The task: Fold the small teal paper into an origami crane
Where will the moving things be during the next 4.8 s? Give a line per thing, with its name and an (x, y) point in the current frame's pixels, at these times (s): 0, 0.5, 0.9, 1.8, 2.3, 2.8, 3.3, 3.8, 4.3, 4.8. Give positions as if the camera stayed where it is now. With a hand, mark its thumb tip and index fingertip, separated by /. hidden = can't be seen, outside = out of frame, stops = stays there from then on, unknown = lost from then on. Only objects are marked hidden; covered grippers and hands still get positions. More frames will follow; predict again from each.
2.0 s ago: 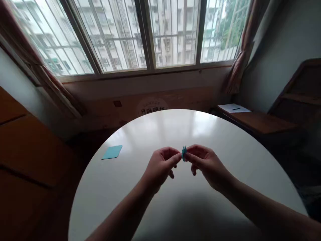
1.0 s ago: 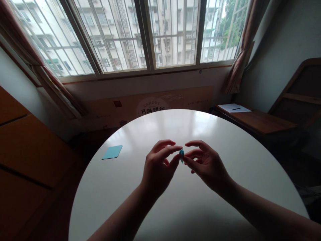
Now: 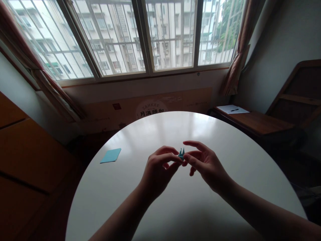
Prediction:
small teal origami crane: (181, 155) (182, 154) (179, 156) (179, 158) (182, 156) (182, 157) (181, 161) (180, 160) (182, 161) (185, 159)
left hand: (184, 163)/(186, 165) (183, 159)/(181, 157) (182, 156)/(180, 158) (181, 160)/(179, 163) (184, 161)/(183, 163) (183, 159)/(181, 161) (180, 161)/(181, 163) (181, 161)/(180, 163) (182, 162)/(182, 165) (182, 160)/(181, 161)
right hand: (185, 158)/(183, 145) (183, 159)/(184, 143) (183, 157)/(179, 155) (180, 164)/(179, 160) (182, 162)/(180, 163) (182, 158)/(180, 160) (180, 163)/(180, 166) (179, 166)/(179, 165) (180, 167)/(181, 168) (183, 163)/(184, 165)

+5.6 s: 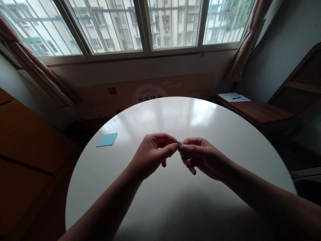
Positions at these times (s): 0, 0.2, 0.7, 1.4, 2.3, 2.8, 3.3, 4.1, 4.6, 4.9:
left hand: (180, 146)/(180, 148) (182, 148)/(180, 149) (182, 148)/(179, 149) (175, 141)/(174, 144) (182, 147)/(181, 147) (181, 148)/(179, 150) (182, 146)/(180, 146) (177, 150)/(177, 149) (179, 149)/(178, 149) (182, 152)/(178, 147)

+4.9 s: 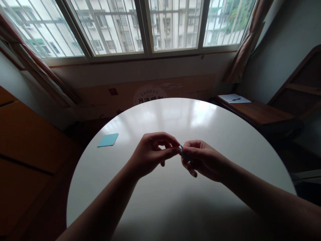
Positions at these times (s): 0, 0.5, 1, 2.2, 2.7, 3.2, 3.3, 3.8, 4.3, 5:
small teal origami crane: (182, 150) (182, 151) (183, 153) (182, 153) (182, 146) (182, 146) (182, 146) (182, 146) (182, 145) (181, 143)
left hand: (183, 152)/(178, 147) (183, 151)/(178, 148) (181, 154)/(178, 150) (183, 153)/(179, 151) (180, 148)/(178, 147) (177, 150)/(181, 151) (177, 150)/(181, 152) (180, 150)/(183, 151) (182, 145)/(182, 144) (180, 140)/(179, 143)
right hand: (183, 150)/(184, 158) (182, 149)/(184, 159) (183, 152)/(186, 162) (183, 153)/(185, 162) (182, 147)/(183, 154) (182, 147)/(180, 150) (182, 148)/(180, 150) (183, 149)/(182, 147) (187, 139)/(188, 142) (182, 144)/(181, 143)

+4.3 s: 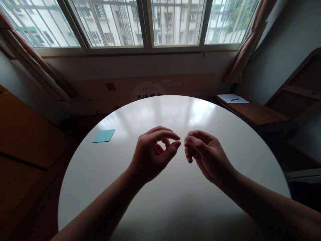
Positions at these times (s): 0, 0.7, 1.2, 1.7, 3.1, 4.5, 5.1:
small teal origami crane: (180, 143) (179, 141) (179, 139) (181, 146) (179, 144) (179, 149) (185, 144)
left hand: (180, 143)/(180, 142) (178, 139)/(176, 142) (180, 138)/(179, 136) (183, 141)/(180, 142) (172, 148)/(177, 146) (173, 154)/(176, 154) (178, 148)/(182, 149)
right hand: (186, 138)/(186, 140) (180, 143)/(178, 141) (180, 142)/(179, 142) (182, 144)/(181, 146) (177, 149)/(178, 154) (178, 156)/(181, 158) (181, 148)/(180, 147)

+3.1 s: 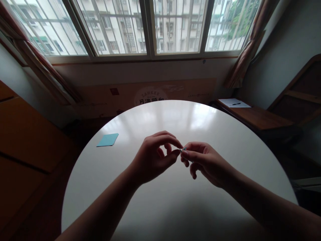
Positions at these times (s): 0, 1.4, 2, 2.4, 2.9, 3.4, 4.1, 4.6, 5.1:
small teal origami crane: (184, 149) (184, 155) (189, 149) (193, 145) (186, 143) (182, 144) (182, 145) (184, 141) (183, 142)
left hand: (177, 153)/(182, 151) (177, 159)/(181, 159) (182, 153)/(187, 154) (182, 154)/(189, 154) (186, 147)/(184, 146) (181, 140)/(178, 142) (181, 143)/(179, 144) (188, 144)/(185, 146) (185, 145)/(182, 150)
right hand: (182, 154)/(183, 159) (182, 161)/(186, 164) (186, 154)/(185, 152) (187, 149)/(188, 152) (187, 145)/(184, 143) (184, 146)/(180, 143) (185, 145)/(184, 142) (188, 145)/(187, 142) (187, 137)/(180, 147)

